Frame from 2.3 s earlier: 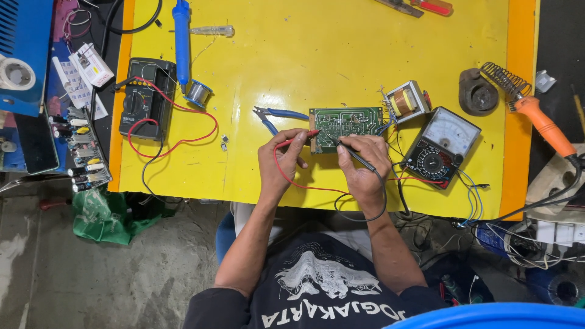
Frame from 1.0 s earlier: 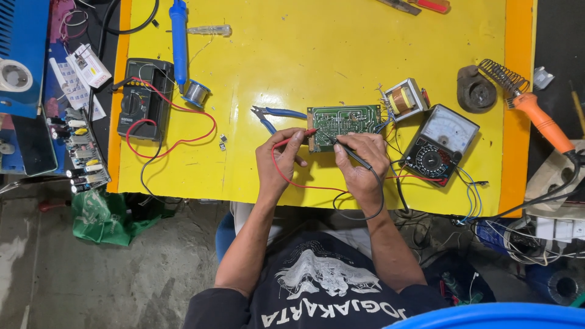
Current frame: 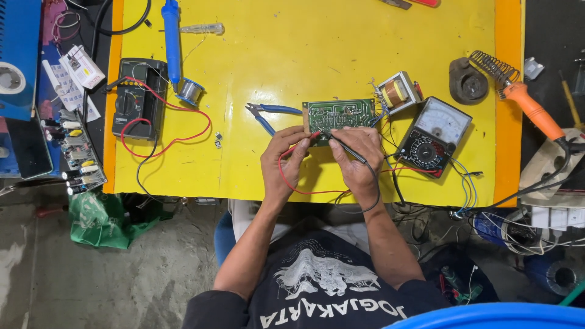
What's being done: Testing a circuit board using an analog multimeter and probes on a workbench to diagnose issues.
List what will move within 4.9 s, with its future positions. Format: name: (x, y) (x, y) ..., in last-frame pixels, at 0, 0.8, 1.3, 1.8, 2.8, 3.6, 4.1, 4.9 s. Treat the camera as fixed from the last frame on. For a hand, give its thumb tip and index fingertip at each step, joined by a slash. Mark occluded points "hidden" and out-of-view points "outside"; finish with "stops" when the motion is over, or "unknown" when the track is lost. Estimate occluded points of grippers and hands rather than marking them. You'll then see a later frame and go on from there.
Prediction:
black multimeter probe: (348, 150) (349, 149) (349, 153) (365, 142) (344, 142) stops
left hand: (307, 140)/(307, 133) (301, 138)/(303, 130) (298, 140)/(295, 130) (298, 139)/(293, 126) (299, 137)/(295, 126) (303, 135)/(301, 127) (308, 135)/(308, 127) (307, 135)/(308, 127)
right hand: (330, 140)/(331, 133) (331, 140)/(332, 133) (331, 141)/(333, 134) (348, 130)/(352, 120) (325, 131)/(325, 126) stops

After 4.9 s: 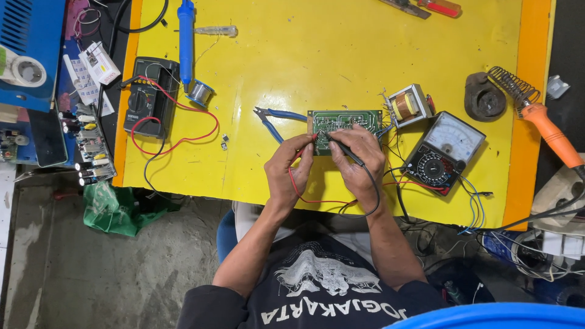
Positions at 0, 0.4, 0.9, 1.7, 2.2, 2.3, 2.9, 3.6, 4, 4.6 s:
black multimeter probe: (347, 151) (350, 152) (359, 153) (355, 158) stops
right hand: (330, 142)/(332, 135) (331, 142)/(331, 134) (341, 143)/(340, 134) (335, 146)/(339, 142) stops

